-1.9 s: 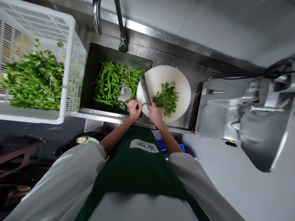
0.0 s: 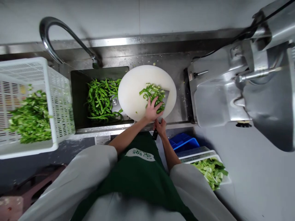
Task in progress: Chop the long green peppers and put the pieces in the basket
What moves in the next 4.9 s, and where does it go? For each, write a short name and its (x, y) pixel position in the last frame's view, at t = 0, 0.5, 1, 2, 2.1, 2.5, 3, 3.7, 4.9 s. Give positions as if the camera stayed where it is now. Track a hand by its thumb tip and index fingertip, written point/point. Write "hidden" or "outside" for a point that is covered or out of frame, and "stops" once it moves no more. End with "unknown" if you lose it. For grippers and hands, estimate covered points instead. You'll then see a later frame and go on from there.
steel cleaver with black handle: (163, 103) (132, 103) (31, 120) (177, 96) (176, 93) (154, 90) (47, 109) (135, 97) (150, 100)
large pile of chopped green pepper: (153, 96) (125, 98) (34, 120) hidden hidden hidden hidden hidden hidden
small pile of chopped green pepper: hidden (152, 94) (152, 94) (159, 91) (161, 90) (154, 86) (36, 104) hidden hidden
left hand: (163, 111)/(163, 103) (131, 111)/(126, 101) (30, 120)/(22, 117) (160, 98)/(160, 83) (163, 97)/(164, 82) (161, 92)/(160, 84) (35, 103)/(28, 97) unknown
right hand: (156, 118)/(158, 121) (126, 124)/(129, 127) (47, 130)/(52, 132) (173, 106)/(176, 111) (172, 103)/(175, 107) (153, 103)/(155, 108) (59, 120)/(65, 121) (138, 112)/(140, 114) (149, 114)/(152, 117)

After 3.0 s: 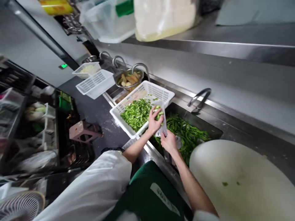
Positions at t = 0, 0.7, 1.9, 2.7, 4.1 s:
steel cleaver with black handle: (162, 121) (224, 169) (236, 188) (259, 205) hidden
bunch of long green peppers: hidden hidden (183, 136) (212, 151) (238, 179)
right hand: (160, 131)/(161, 135) (217, 188)/(217, 191) (226, 204)/(226, 211) outside unknown

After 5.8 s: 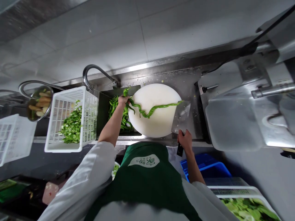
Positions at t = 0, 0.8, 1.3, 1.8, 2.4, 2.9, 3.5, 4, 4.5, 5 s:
steel cleaver with black handle: (181, 118) (181, 120) (188, 127) (207, 127) (179, 114) (179, 114) (178, 116) (164, 120) (162, 115) (171, 116)
bunch of long green peppers: (140, 109) (149, 107) (151, 105) (153, 103) (149, 109) (148, 109) (149, 110) (148, 112) (147, 111) (150, 110)
left hand: (131, 96)/(129, 96) (152, 102)/(145, 101) unknown
right hand: (179, 130)/(179, 133) (181, 132)/(180, 133) (188, 142)/(188, 144) (203, 142)/(201, 144) (182, 129)/(183, 130) (182, 129)/(183, 129) (178, 135)/(179, 136) (167, 141)/(168, 135) (167, 135)/(168, 129) (178, 133)/(179, 133)

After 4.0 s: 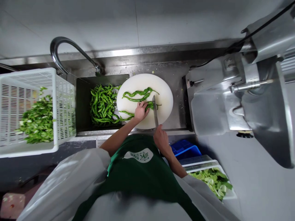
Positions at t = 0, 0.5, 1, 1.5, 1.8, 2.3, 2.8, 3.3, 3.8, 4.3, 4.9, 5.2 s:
steel cleaver with black handle: (155, 112) (153, 107) (162, 108) (157, 97) (150, 84) (146, 84) (191, 106) (187, 112) (169, 110) (164, 109) (154, 105) (160, 106)
cut green pepper stems: hidden (158, 104) (158, 104) (158, 104) (161, 101) (165, 98) (168, 96) (176, 101) (83, 158) hidden hidden hidden
left hand: (149, 108)/(149, 103) (148, 108)/(148, 104) (144, 94)/(146, 90) (145, 99)/(146, 94) (145, 98)/(146, 94) (144, 100)/(144, 96) (166, 106)/(166, 98) (165, 99)/(164, 98) (97, 145)/(97, 147) (77, 153)/(78, 152) (146, 104)/(142, 97) (150, 105)/(144, 97)
right hand: (158, 132)/(159, 126) (158, 127)/(159, 120) (168, 124)/(168, 124) (163, 112)/(164, 111) (157, 100)/(158, 98) (155, 95)/(155, 94) (187, 123)/(187, 123) (183, 126)/(182, 126) (171, 123)/(171, 123) (168, 123)/(170, 122) (160, 121)/(161, 120) (165, 119)/(165, 121)

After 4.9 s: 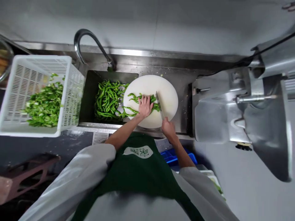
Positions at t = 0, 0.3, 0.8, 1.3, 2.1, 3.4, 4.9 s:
steel cleaver with black handle: (160, 106) (166, 108) (165, 113) (167, 115) (162, 117) (158, 117) (160, 123)
left hand: (153, 104)/(150, 97) (157, 105)/(152, 96) (156, 108)/(155, 100) (157, 109)/(158, 101) (155, 112)/(158, 105) (152, 116)/(151, 104) (154, 119)/(157, 111)
right hand: (164, 121)/(164, 121) (169, 121)/(169, 123) (169, 125)/(169, 127) (166, 126)/(165, 131) (161, 128)/(160, 131) (157, 128)/(156, 132) (157, 131)/(156, 135)

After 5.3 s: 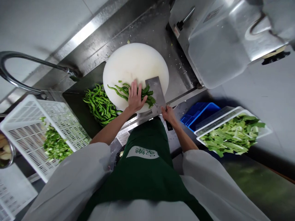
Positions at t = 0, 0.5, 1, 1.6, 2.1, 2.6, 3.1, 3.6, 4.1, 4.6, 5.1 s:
steel cleaver with black handle: (156, 95) (155, 98) (153, 97) (147, 95) (145, 95) (144, 95) (143, 97) (141, 96) (137, 95) (136, 96) (135, 93)
left hand: (148, 96)/(142, 84) (148, 96)/(142, 84) (144, 96)/(138, 85) (142, 95)/(137, 83) (140, 94)/(134, 83) (136, 93)/(131, 82) (137, 93)/(132, 82) (130, 91)/(130, 81) (129, 90)/(129, 80) (128, 89)/(128, 78) (127, 88)/(127, 78)
right hand: (161, 107)/(162, 111) (158, 108)/(160, 112) (157, 111)/(159, 115) (151, 109)/(153, 114) (150, 112)/(153, 116) (148, 112)/(152, 116) (143, 112)/(147, 117) (143, 111)/(147, 116) (139, 111)/(142, 117) (136, 112)/(139, 117) (136, 111)/(139, 116)

